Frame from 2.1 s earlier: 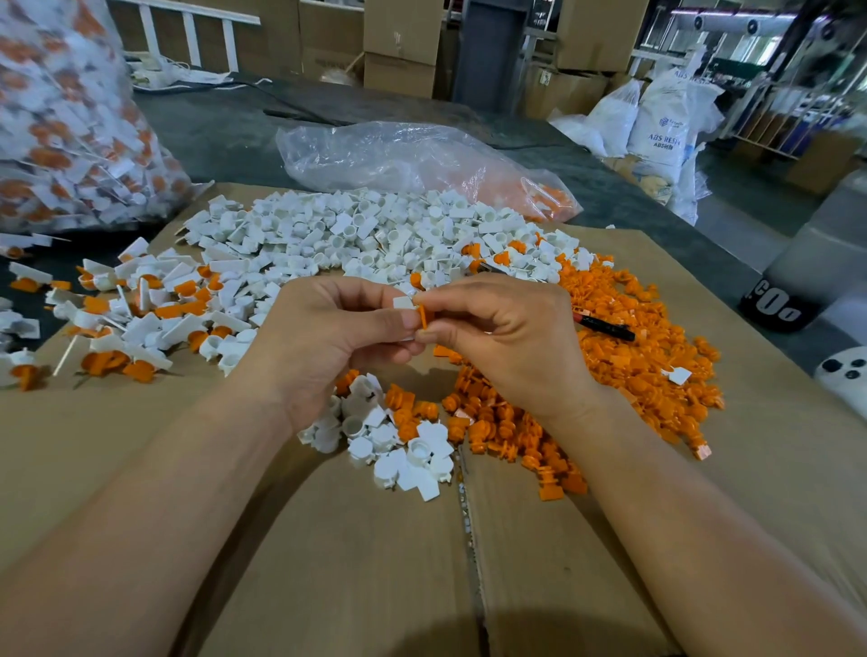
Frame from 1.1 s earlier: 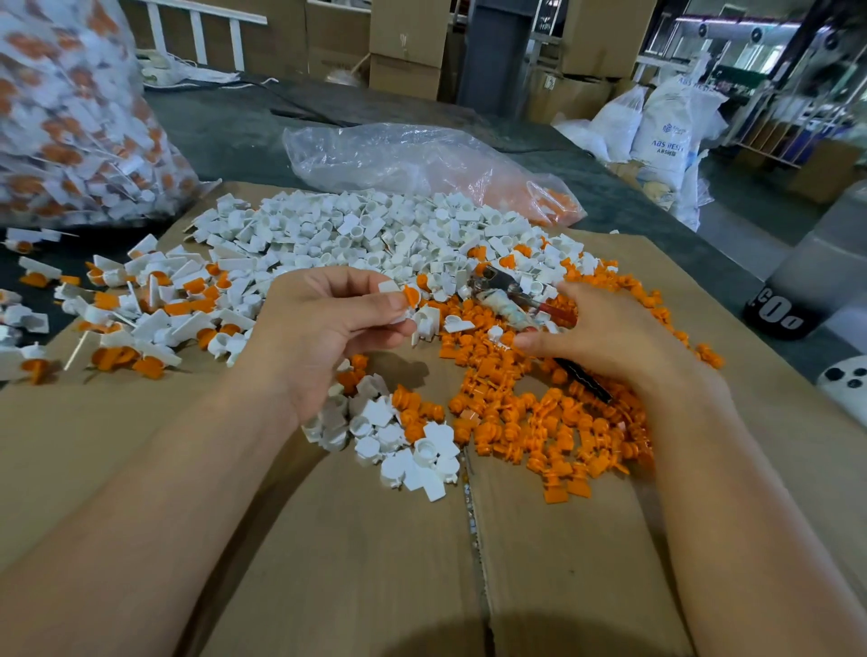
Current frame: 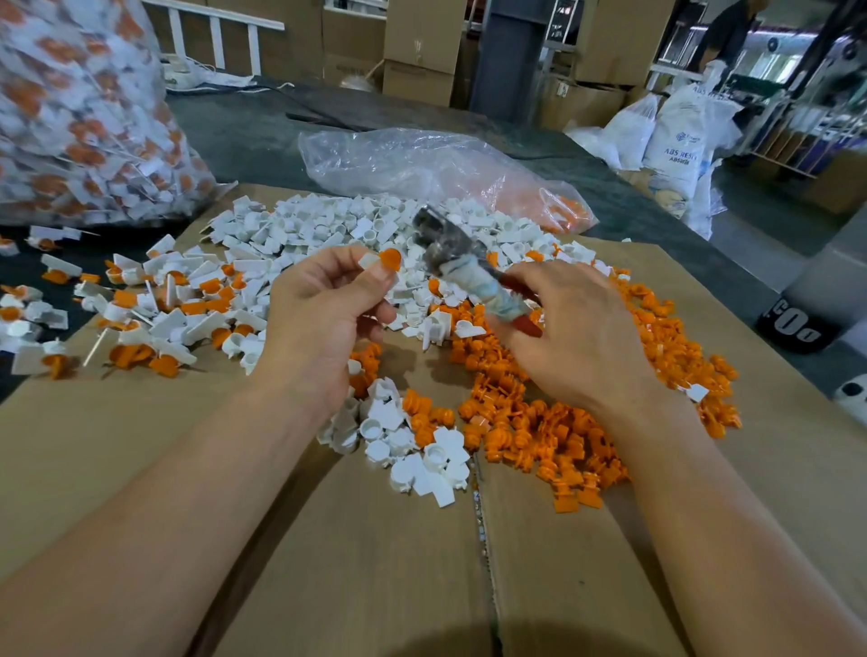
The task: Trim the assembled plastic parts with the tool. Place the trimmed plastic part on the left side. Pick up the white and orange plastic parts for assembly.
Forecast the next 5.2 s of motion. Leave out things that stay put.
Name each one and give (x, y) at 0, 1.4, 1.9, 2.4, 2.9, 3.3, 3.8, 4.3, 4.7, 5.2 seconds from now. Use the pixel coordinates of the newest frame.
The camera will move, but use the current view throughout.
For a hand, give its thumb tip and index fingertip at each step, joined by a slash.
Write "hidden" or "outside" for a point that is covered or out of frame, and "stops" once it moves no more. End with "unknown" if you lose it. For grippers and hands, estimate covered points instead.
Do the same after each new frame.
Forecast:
pliers with red and black handles: (481, 280) (466, 294) (527, 290) (525, 310) (513, 317) (513, 317) (606, 347) stops
white plastic part: hidden hidden hidden hidden hidden hidden (370, 294) (388, 299) (386, 304) (415, 308)
left hand: (391, 262)/(383, 264) (386, 278)/(384, 269) (126, 219)/(192, 223) (334, 301)/(347, 289) (350, 327)/(377, 320) (391, 334)/(400, 322) (387, 293)/(389, 278) (399, 318)/(402, 271) (399, 319)/(413, 280) (431, 335)/(437, 291)
right hand: (481, 306)/(494, 272) (457, 324)/(477, 285) (509, 321)/(546, 290) (501, 337)/(549, 308) (491, 339)/(538, 309) (491, 340)/(539, 308) (465, 300)/(460, 280) (414, 369)/(392, 344) (440, 321)/(420, 286) (435, 309)/(431, 302)

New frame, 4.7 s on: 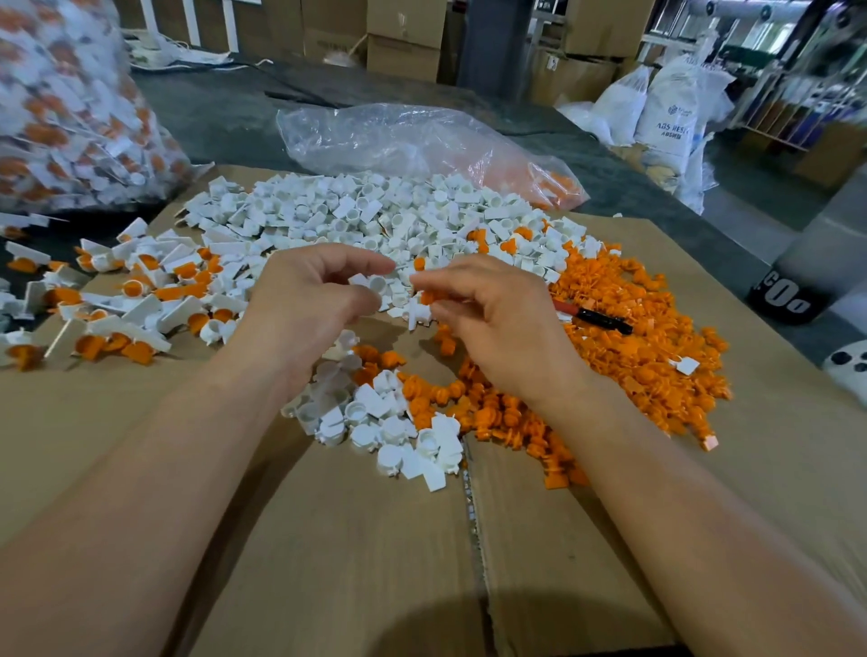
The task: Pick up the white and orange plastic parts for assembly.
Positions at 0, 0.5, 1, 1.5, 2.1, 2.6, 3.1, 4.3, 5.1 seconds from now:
white plastic part: (370, 284) (399, 287) (419, 295) (415, 296) (403, 290) stops
left hand: (384, 300)/(396, 258) (417, 315)/(421, 269) (433, 326)/(432, 278) (429, 321)/(427, 272) (414, 304)/(421, 279) (404, 312)/(413, 290) (410, 316)/(410, 299) stops
right hand: (426, 301)/(405, 265) (420, 288)/(415, 280) (425, 293)/(429, 296) (428, 297)/(426, 291) (421, 297)/(414, 276) (404, 315)/(404, 254) (410, 315)/(411, 260) stops

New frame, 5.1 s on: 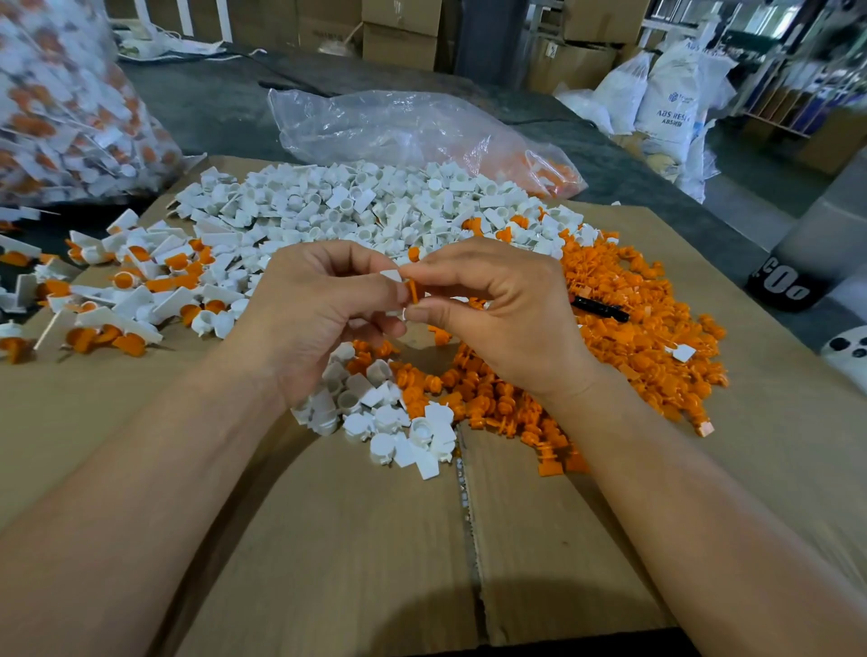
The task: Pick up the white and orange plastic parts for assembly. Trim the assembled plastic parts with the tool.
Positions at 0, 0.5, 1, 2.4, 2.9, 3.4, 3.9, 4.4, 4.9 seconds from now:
pliers with red and black handles: (596, 307) (596, 307) (596, 307) (596, 307) (596, 307) (596, 307) (509, 277) (469, 223) (433, 251)
white plastic part: (394, 280) (397, 279) (401, 284) (397, 288) (395, 288) (389, 273) (383, 267) (352, 234) (339, 226)
orange plastic part: (413, 290) (416, 289) (421, 295) (415, 297) (413, 298) (406, 282) (402, 274) (374, 235) (361, 224)
left hand: (406, 302)/(404, 289) (414, 301)/(404, 286) (417, 304)/(404, 292) (407, 310)/(401, 297) (404, 311)/(400, 298) (406, 294)/(393, 277) (401, 285)/(391, 269) (378, 243)/(358, 234) (363, 233)/(346, 223)
right hand: (407, 301)/(401, 254) (410, 301)/(408, 247) (411, 310)/(404, 250) (404, 307)/(398, 270) (407, 307)/(398, 267) (500, 318)/(542, 257) (521, 320)/(539, 261) (496, 262)/(494, 218) (453, 290)/(459, 241)

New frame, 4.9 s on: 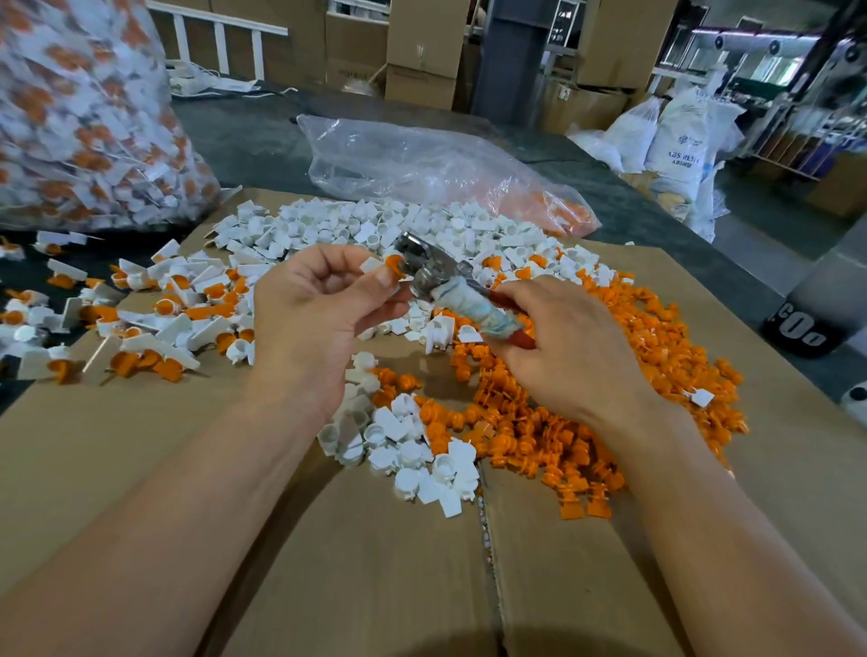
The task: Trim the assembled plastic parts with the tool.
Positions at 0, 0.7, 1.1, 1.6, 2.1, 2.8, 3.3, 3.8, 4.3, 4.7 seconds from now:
pliers with red and black handles: (467, 298) (460, 310) (461, 313) (454, 316) (508, 284) (511, 324) (507, 324) (506, 324) (508, 326) (608, 347)
white plastic part: (374, 267) (371, 273) (369, 279) (365, 284) (397, 300) (415, 320) (416, 321) (383, 295) hidden hidden
orange plastic part: (394, 265) (390, 274) (388, 280) (383, 285) (404, 285) (426, 308) (428, 307) (385, 280) hidden hidden
left hand: (396, 273)/(381, 264) (396, 281)/(381, 269) (389, 287)/(378, 279) (384, 291)/(376, 286) (397, 292)/(398, 289) (416, 307)/(419, 304) (417, 315)/(421, 307) (375, 285)/(389, 288) (235, 255)/(255, 247) (374, 311)/(370, 295)
right hand: (476, 328)/(483, 280) (454, 344)/(487, 346) (455, 345)/(496, 353) (450, 345)/(495, 355) (495, 315)/(530, 304) (490, 351)/(536, 321) (491, 353)/(529, 312) (491, 348)/(525, 312) (490, 335)/(531, 300) (489, 307)/(508, 278)

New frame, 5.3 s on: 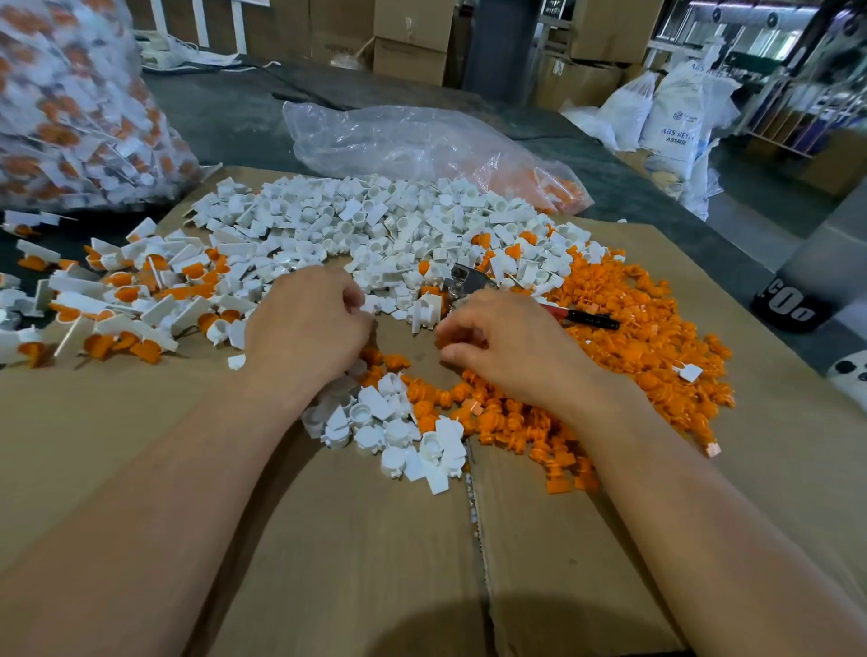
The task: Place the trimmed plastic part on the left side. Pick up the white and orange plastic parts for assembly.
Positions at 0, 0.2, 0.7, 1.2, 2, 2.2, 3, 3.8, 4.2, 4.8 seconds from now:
white plastic part: hidden (382, 273) (364, 276) (397, 293) (416, 302) (414, 297) (416, 304) (413, 299) (412, 296) (407, 290)
orange plastic part: hidden hidden hidden (469, 298) (432, 307) (430, 307) (432, 308) (430, 307) (430, 306) (424, 298)
left hand: (361, 297)/(364, 292) (380, 277)/(378, 275) (357, 252)/(382, 255) (407, 317)/(406, 287) (424, 320)/(431, 312) (421, 308)/(430, 305) (421, 323)/(430, 317) (425, 321)/(425, 311) (423, 317)/(424, 310) (419, 312)/(415, 300)
right hand: (432, 347)/(427, 331) (438, 343)/(436, 339) (439, 330)/(428, 322) (445, 300)/(447, 275) (428, 307)/(419, 289) (419, 314)/(414, 289) (420, 320)/(421, 275) (419, 325)/(416, 269) (417, 333)/(417, 269) (422, 323)/(422, 285)

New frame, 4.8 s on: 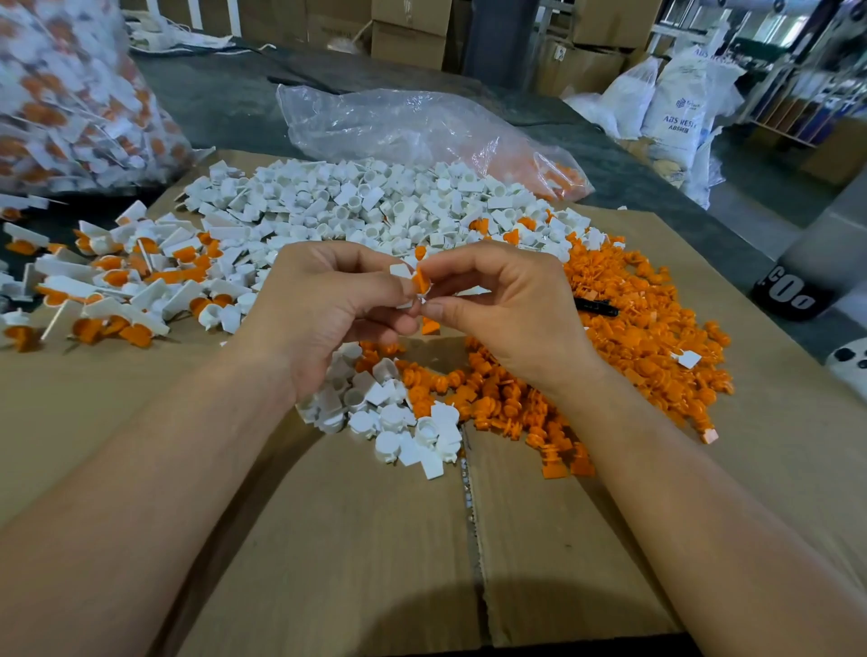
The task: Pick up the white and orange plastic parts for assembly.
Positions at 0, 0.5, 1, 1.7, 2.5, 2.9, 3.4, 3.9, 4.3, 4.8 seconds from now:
orange plastic part: (420, 282) (423, 287) (428, 293) (430, 293) (426, 294) (424, 292) (427, 296) stops
left hand: (415, 296)/(411, 284) (418, 305)/(417, 292) (428, 309)/(422, 294) (433, 303)/(420, 291) (423, 302)/(418, 294) (422, 302)/(418, 296) (426, 305)/(418, 299) (417, 305)/(412, 296) (422, 308)/(418, 301) (420, 308)/(418, 301)
right hand: (418, 307)/(417, 267) (416, 303)/(412, 250) (417, 303)/(422, 238) (415, 313)/(423, 236) (417, 312)/(413, 265) (424, 314)/(414, 262) (428, 309)/(417, 275) (421, 310)/(415, 238) (424, 303)/(420, 244) (425, 304)/(421, 241)

